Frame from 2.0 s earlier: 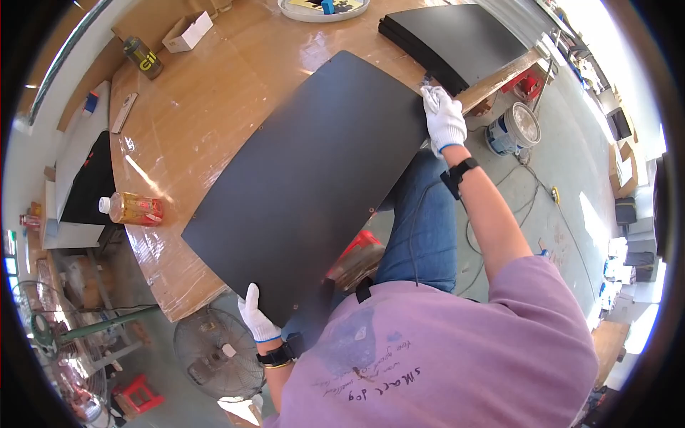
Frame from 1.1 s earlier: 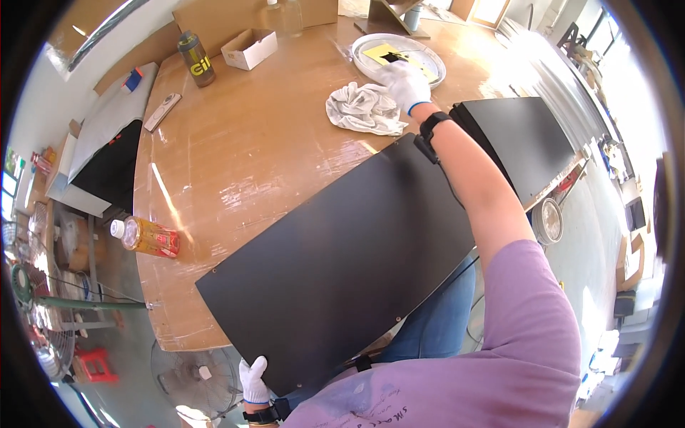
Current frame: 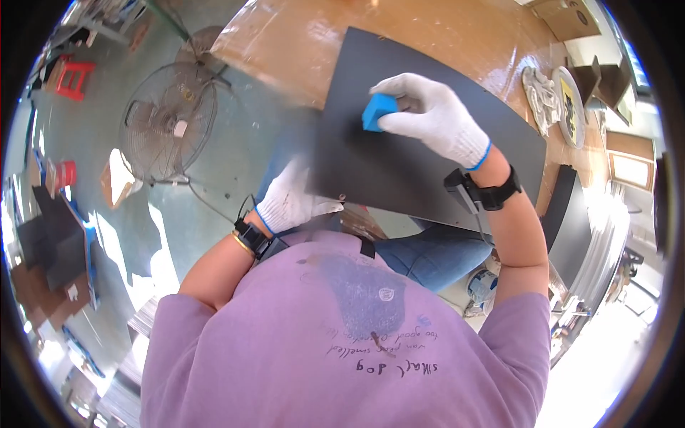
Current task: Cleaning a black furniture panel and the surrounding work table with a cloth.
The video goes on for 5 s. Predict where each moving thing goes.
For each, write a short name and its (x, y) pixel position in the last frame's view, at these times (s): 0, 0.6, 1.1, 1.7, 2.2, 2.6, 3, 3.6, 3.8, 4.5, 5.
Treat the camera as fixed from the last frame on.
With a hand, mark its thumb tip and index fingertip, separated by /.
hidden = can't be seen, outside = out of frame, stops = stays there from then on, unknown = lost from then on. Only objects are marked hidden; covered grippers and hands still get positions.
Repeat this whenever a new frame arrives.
black furniture panel: (444, 150) (423, 109) (418, 110) (416, 94) (412, 148) (409, 134) (433, 110) (436, 127) (434, 125) stops
blue sponge block: (379, 112) (277, 186) (275, 195) (282, 175) (291, 136) (299, 110) (295, 148) (341, 8) (349, 3) (374, 5) (393, 18)
left hand: (300, 151)/(335, 159) (313, 169)/(339, 173) (321, 191)/(343, 173) (315, 160)/(343, 166) (315, 159)/(342, 169) (310, 159)/(340, 170) (314, 153)/(339, 166) (329, 177)/(333, 176) (330, 178)/(330, 181) (338, 156)/(335, 156) (338, 146)/(338, 146)
right hand: (388, 117)/(376, 94) (297, 183)/(286, 169) (300, 188)/(290, 181) (316, 160)/(297, 147) (326, 122)/(314, 100) (330, 104)/(316, 87) (326, 147)/(304, 132) (361, 15)/(351, 0) (366, 11)/outside (381, 10)/(389, 6) (395, 23)/(403, 20)

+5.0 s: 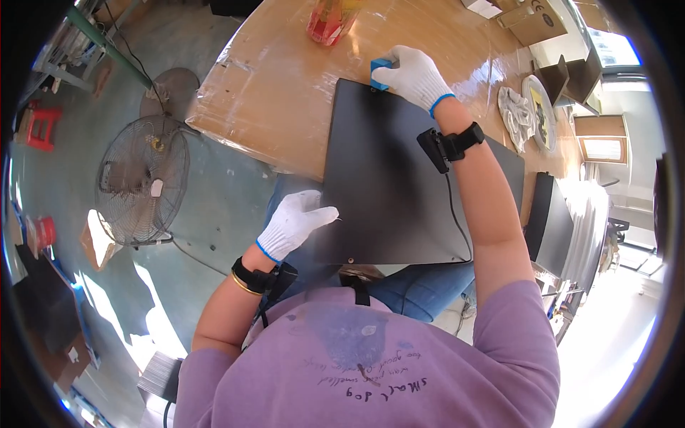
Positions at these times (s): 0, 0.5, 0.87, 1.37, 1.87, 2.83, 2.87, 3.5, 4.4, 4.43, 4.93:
black furniture panel: (420, 177) (427, 183) (424, 191) (423, 189) (421, 190) (422, 193) (422, 193) (416, 193) (375, 208) stops
blue sponge block: (380, 74) (429, 94) (379, 75) (480, 118) (459, 111) (520, 154) (519, 152) (529, 162) (539, 116) stops
left hand: (334, 211)/(333, 208) (329, 202)/(329, 202) (325, 193)/(326, 187) (320, 188)/(324, 182) (316, 186)/(319, 182) (293, 177)/(300, 178) (294, 177)/(301, 178) (283, 174)/(291, 177) (244, 190)/(244, 180) stops
right hand: (377, 73)/(383, 65) (424, 93)/(428, 86) (386, 79)/(389, 73) (477, 117)/(480, 113) (455, 110)/(459, 108) (519, 156)/(523, 156) (517, 153)/(520, 152) (529, 160)/(532, 161) (539, 115)/(541, 119) stops

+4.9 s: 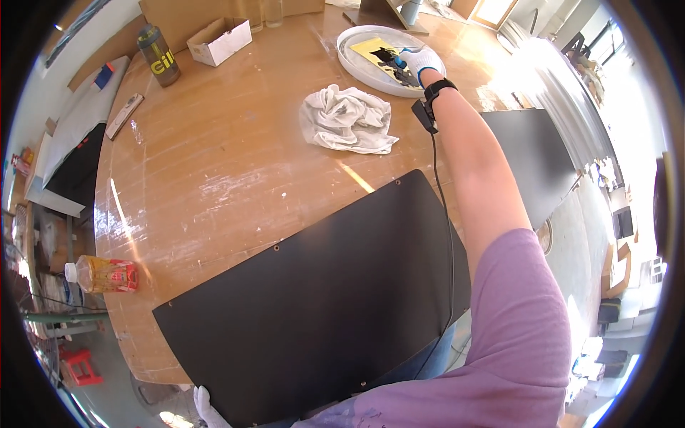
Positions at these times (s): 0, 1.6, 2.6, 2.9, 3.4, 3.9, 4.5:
black furniture panel: (321, 314) (322, 303) (300, 320) (305, 319) (308, 316) (325, 308) (321, 299)
blue sponge block: (402, 59) (279, 212) (231, 240) (226, 244) (254, 227) (325, 193) (376, 164)
left hand: (202, 388)/(199, 377) (204, 377)/(211, 372) (211, 376)/(215, 373) (211, 376)/(214, 373) (210, 379)/(211, 373) (206, 380)/(209, 373) (202, 380)/(206, 374)
right hand: (398, 56)/(409, 58) (279, 218)/(278, 198) (227, 247)/(233, 223) (222, 250)/(228, 227) (254, 231)/(262, 211) (321, 197)/(330, 181) (373, 167)/(378, 155)

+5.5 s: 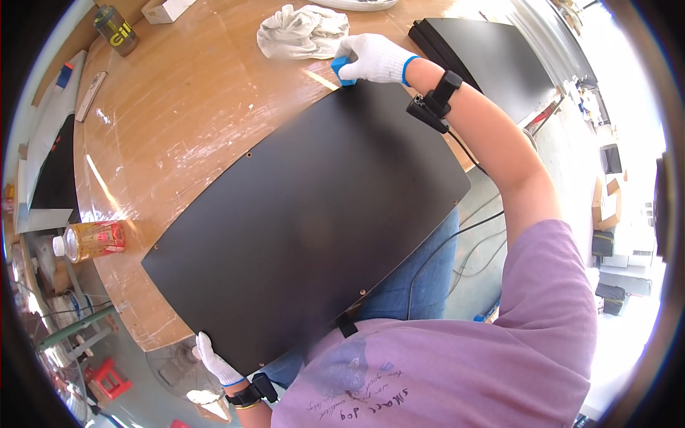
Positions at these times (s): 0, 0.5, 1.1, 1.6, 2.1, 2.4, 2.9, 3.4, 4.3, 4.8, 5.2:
black furniture panel: (305, 219) (306, 217) (303, 217) (300, 215) (295, 215) (292, 213) (289, 212) (289, 208) (284, 203) stops
blue sponge block: (342, 71) (389, 55) (395, 63) (395, 63) (419, 84) (436, 118) (437, 121) (472, 158) (470, 179) (466, 185) (414, 243)
left hand: (199, 336)/(205, 322) (199, 337)/(206, 323) (196, 337)/(206, 320) (195, 334)/(206, 317) (193, 333)/(204, 315) (190, 332)/(203, 314) (189, 329)/(199, 311) (187, 326)/(200, 308) (185, 322)/(195, 304) stops
right hand: (344, 73)/(342, 56) (388, 55)/(389, 44) (393, 62)/(400, 60) (394, 64)/(400, 61) (421, 85)/(424, 81) (438, 120)/(443, 114) (441, 121)/(446, 114) (475, 159)/(475, 159) (466, 184)/(475, 173) (466, 191)/(474, 179) (411, 251)/(420, 235)

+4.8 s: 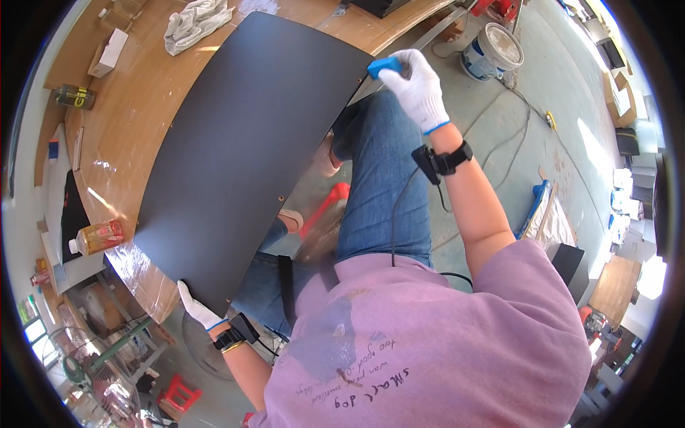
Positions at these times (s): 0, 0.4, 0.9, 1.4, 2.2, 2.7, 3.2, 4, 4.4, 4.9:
black furniture panel: (238, 153) (236, 153) (237, 156) (240, 160) (243, 163) (236, 178) (219, 199) (226, 187) (238, 171) (245, 154)
blue sponge block: (384, 67) (325, 147) (345, 118) (359, 98) (298, 187) (231, 307) (227, 323) (250, 273) (293, 193) (341, 120)
left hand: (178, 282)/(187, 266) (179, 280)/(187, 265) (180, 277)/(187, 263) (179, 278)/(186, 264) (181, 275)/(185, 265) (183, 267)/(187, 257) (188, 266)/(196, 260) (186, 269)/(190, 261) (183, 274)/(188, 264) (186, 280)/(194, 270)
right hand: (381, 72)/(394, 60) (333, 149)/(339, 131) (354, 116)/(363, 100) (365, 96)/(375, 81) (316, 174)/(320, 159) (261, 288)/(248, 281) (259, 301)/(241, 298) (281, 248)/(269, 240) (314, 177)/(317, 164) (352, 119)/(356, 105)

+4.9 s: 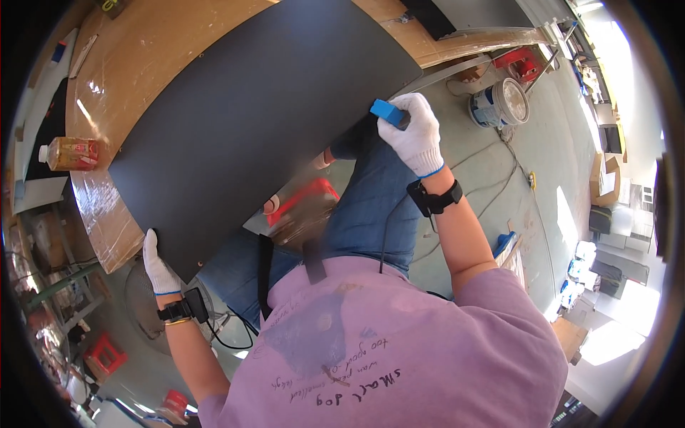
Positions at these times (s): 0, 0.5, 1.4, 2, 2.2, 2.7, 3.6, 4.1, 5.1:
black furniture panel: (255, 118) (248, 117) (258, 114) (260, 129) (258, 128) (254, 120) (228, 130) (244, 120) (246, 121)
white cloth: hidden outside outside outside outside outside (310, 37) (331, 14) (334, 13)
blue sponge block: (387, 112) (438, 69) outside outside outside outside stops
left hand: (151, 233)/(162, 224) (148, 236)/(164, 225) (151, 236)/(158, 230) (160, 246)/(164, 243) (157, 246)/(161, 243) (161, 236)/(169, 230) (163, 224)/(173, 213) (169, 228)/(174, 217) (165, 230)/(168, 219)
right hand: (385, 117)/(394, 105) (431, 74)/(438, 70) outside outside outside outside (290, 10)/(304, 6) outside outside

